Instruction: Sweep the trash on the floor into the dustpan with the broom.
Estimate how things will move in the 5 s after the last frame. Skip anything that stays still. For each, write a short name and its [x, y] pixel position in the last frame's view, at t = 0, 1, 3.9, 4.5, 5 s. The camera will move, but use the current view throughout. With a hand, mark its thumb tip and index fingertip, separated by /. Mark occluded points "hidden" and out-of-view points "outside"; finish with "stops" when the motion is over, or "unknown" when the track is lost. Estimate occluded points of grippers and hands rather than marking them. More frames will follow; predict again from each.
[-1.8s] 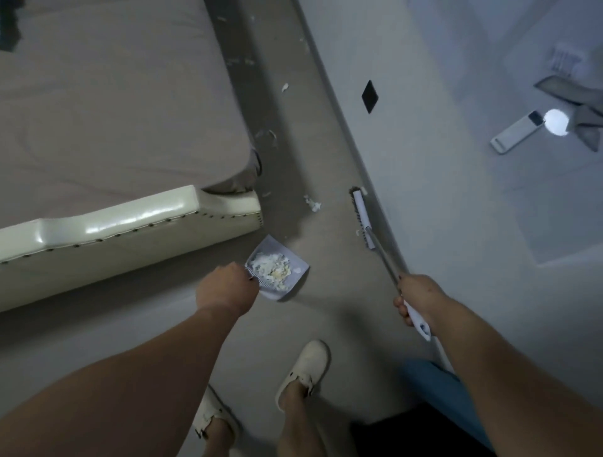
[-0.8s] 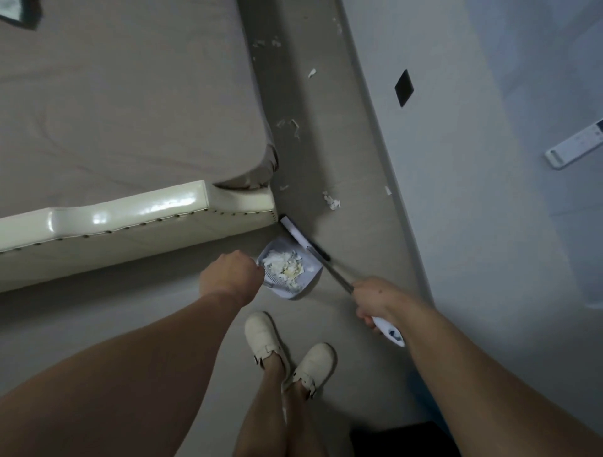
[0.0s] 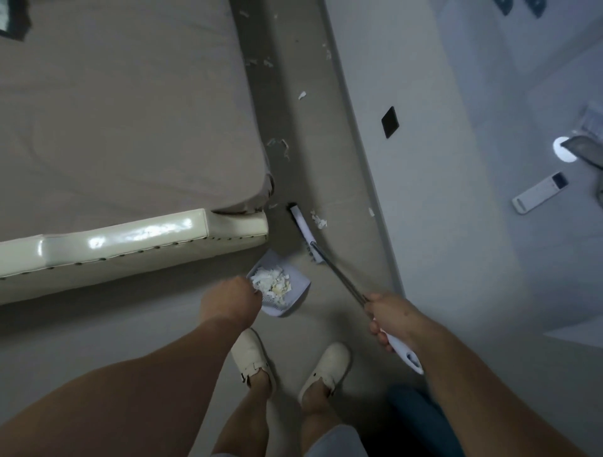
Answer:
broom with white head and metal shaft: [322, 254] [374, 220] [371, 219] [344, 226] [333, 151]
lavender long-handled dustpan: [277, 285] [336, 242] [313, 239] [306, 237] [312, 212]
pile of white paper scraps: [272, 285] [331, 243] [311, 238] [304, 236] [308, 211]
left hand: [251, 291]/[246, 298] [313, 254]/[306, 259] [300, 253]/[295, 259] [289, 255]/[284, 258] [292, 249]/[295, 259]
right hand: [374, 306]/[358, 300] [426, 236]/[412, 241] [399, 256]/[398, 255] [389, 253]/[385, 256] [377, 190]/[380, 188]

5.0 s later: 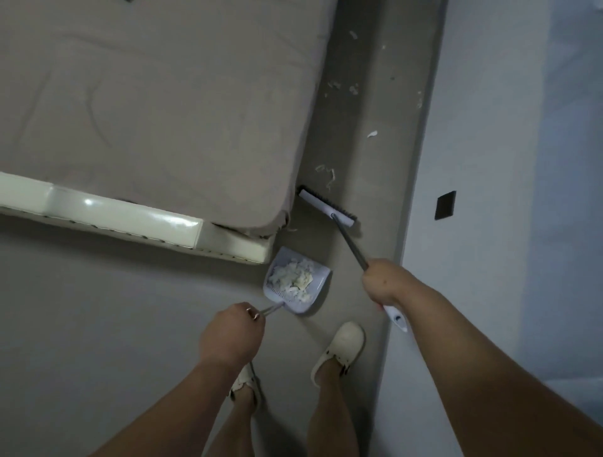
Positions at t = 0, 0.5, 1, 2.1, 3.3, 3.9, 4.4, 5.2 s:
broom with white head and metal shaft: [343, 232] [353, 252] [352, 266] [407, 124] [398, 105] [474, 37] [466, 13] outside
lavender long-handled dustpan: [295, 282] [313, 275] [319, 277] [344, 167] [348, 142] [396, 96] [391, 37] [396, 26]
pile of white paper scraps: [291, 279] [310, 274] [316, 277] [342, 166] [347, 142] [395, 95] [389, 36] [395, 24]
left hand: [252, 315]/[251, 324] [297, 307]/[296, 314] [290, 299]/[289, 309] [316, 172]/[307, 182] [328, 139]/[314, 148] [341, 106]/[339, 116] [358, 35]/[347, 48] [364, 37]/[356, 52]
right hand: [370, 297]/[373, 299] [408, 277]/[401, 280] [401, 292]/[393, 292] [444, 168]/[427, 163] [435, 133]/[434, 131] [502, 82]/[487, 82] [488, 45]/[487, 38] outside

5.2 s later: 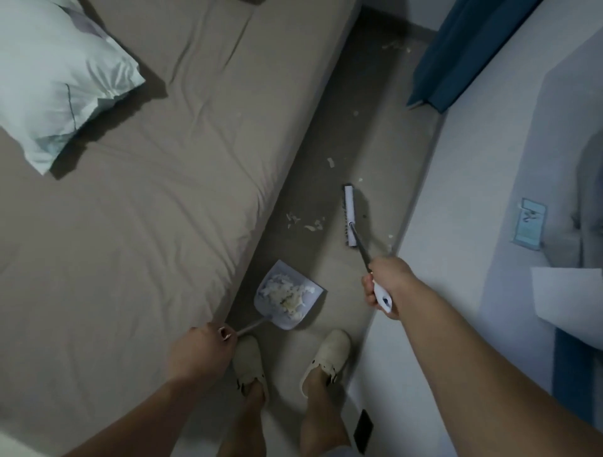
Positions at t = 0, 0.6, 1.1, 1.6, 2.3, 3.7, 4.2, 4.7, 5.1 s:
broom with white head and metal shaft: [356, 236] [299, 236] [331, 234] [338, 249] [322, 266] [385, 282] [388, 253] [392, 222] [381, 222]
lavender long-handled dustpan: [286, 297] [274, 301] [274, 307] [275, 287] [268, 289] [294, 283] [328, 244] [340, 232] [340, 227]
pile of white paper scraps: [285, 295] [271, 300] [272, 306] [273, 287] [264, 289] [293, 282] [327, 242] [339, 231] [339, 226]
left hand: [231, 330]/[223, 339] [222, 341]/[217, 358] [226, 347]/[224, 364] [243, 302]/[240, 313] [250, 303]/[248, 308] [253, 299]/[245, 306] [298, 242]/[288, 247] [307, 219]/[298, 223] [312, 222]/[304, 225]
right hand: [373, 272]/[372, 271] [358, 277]/[346, 254] [418, 255]/[403, 240] [371, 304]/[374, 308] [357, 324]/[353, 312] [368, 337]/[376, 333] unknown

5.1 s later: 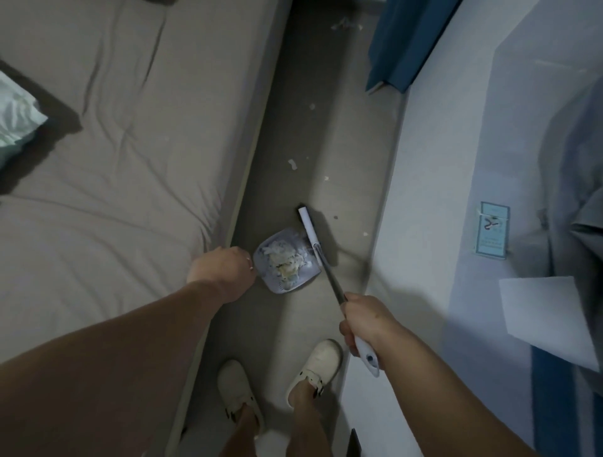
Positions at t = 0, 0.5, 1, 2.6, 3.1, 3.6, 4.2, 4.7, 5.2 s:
broom with white head and metal shaft: [322, 259] [301, 253] [305, 233] [199, 424] [209, 405] [194, 456] [276, 339] [342, 240] [323, 190]
lavender long-handled dustpan: [285, 261] [275, 258] [258, 270] [178, 415] [174, 424] [181, 425] [232, 329] [264, 243] [251, 191]
pile of white paper scraps: [285, 260] [276, 257] [257, 270] [175, 418] [170, 426] [176, 435] [226, 336] [256, 248] [244, 193]
left hand: [251, 264]/[245, 265] [243, 254]/[238, 256] [205, 319]/[205, 324] outside outside outside [198, 409]/[210, 396] [228, 284]/[231, 288] [217, 204]/[213, 215]
right hand: [349, 316]/[342, 312] [341, 305]/[326, 304] [363, 277]/[340, 275] outside/[252, 442] [244, 451]/[252, 436] outside [341, 376]/[335, 378] [383, 279]/[380, 279] [327, 227]/[315, 215]

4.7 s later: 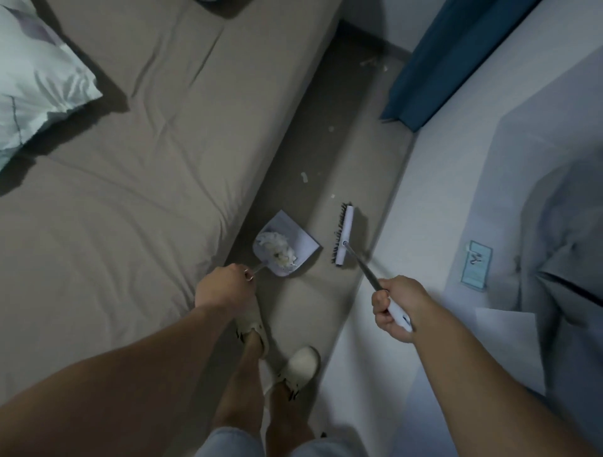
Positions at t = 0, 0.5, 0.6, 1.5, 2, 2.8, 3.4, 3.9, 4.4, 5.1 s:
broom with white head and metal shaft: [354, 253] [341, 208] [339, 199] [341, 139] [336, 146] [381, 93] [383, 63] outside outside outside
lavender long-handled dustpan: [284, 245] [278, 198] [278, 193] [285, 177] [294, 180] [317, 133] [324, 77] [322, 56] [332, 52] [335, 45]
pile of white paper scraps: [276, 249] [271, 199] [271, 194] [279, 179] [288, 183] [313, 136] [318, 79] [315, 58] [327, 54] [330, 47]
left hand: [248, 276]/[248, 281] [247, 205]/[240, 214] [249, 200]/[242, 209] [256, 199]/[251, 205] [261, 215]/[258, 221] [291, 171]/[287, 175] [297, 96]/[293, 108] [310, 58]/[301, 70] [312, 45]/[300, 58] [304, 35]/[298, 46]
right hand: [383, 291]/[382, 291] [340, 241]/[332, 228] [337, 221]/[332, 210] [353, 152]/[354, 139] [381, 156]/[389, 152] [428, 97]/[441, 92] [422, 75]/[413, 81] [423, 13]/[415, 11] [386, 25]/[389, 19] [391, 8]/[390, 10]

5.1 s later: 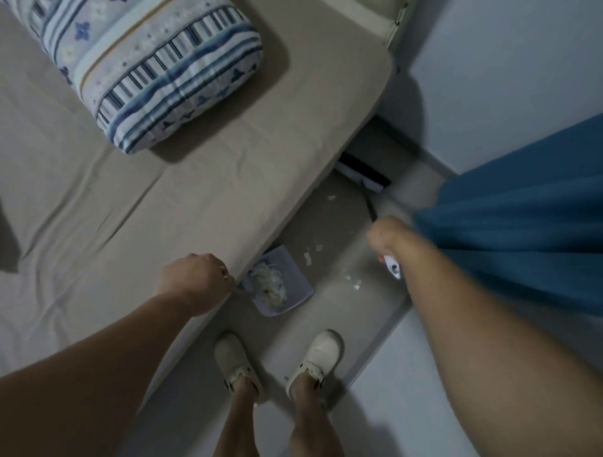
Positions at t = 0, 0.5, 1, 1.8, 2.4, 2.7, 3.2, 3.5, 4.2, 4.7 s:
broom with white head and metal shaft: [365, 190] [359, 199] [349, 251] [338, 313] [318, 317] [272, 326] [273, 332] [320, 328] [490, 253] [459, 231]
lavender long-handled dustpan: [277, 282] [271, 285] [259, 298] [242, 314] [240, 311] [242, 312] [239, 315] [248, 317] [314, 282] [319, 274]
pile of white paper scraps: [269, 285] [264, 287] [251, 300] [230, 317] [230, 313] [232, 314] [232, 317] [243, 318] [308, 283] [316, 274]
left hand: [226, 274]/[218, 279] [224, 284]/[218, 286] [222, 307]/[216, 306] [215, 326]/[210, 321] [211, 321]/[209, 318] [212, 319]/[210, 315] [209, 327]/[205, 323] [203, 336]/[195, 332] [276, 293]/[268, 292] [279, 292]/[273, 291]
right hand: [379, 243]/[373, 255] [372, 263]/[371, 266] [391, 332]/[384, 304] [352, 398]/[343, 378] [336, 409]/[328, 370] [297, 412]/[291, 385] [298, 419]/[294, 389] [351, 414]/[341, 392] [498, 307]/[484, 309] [475, 297]/[461, 287]

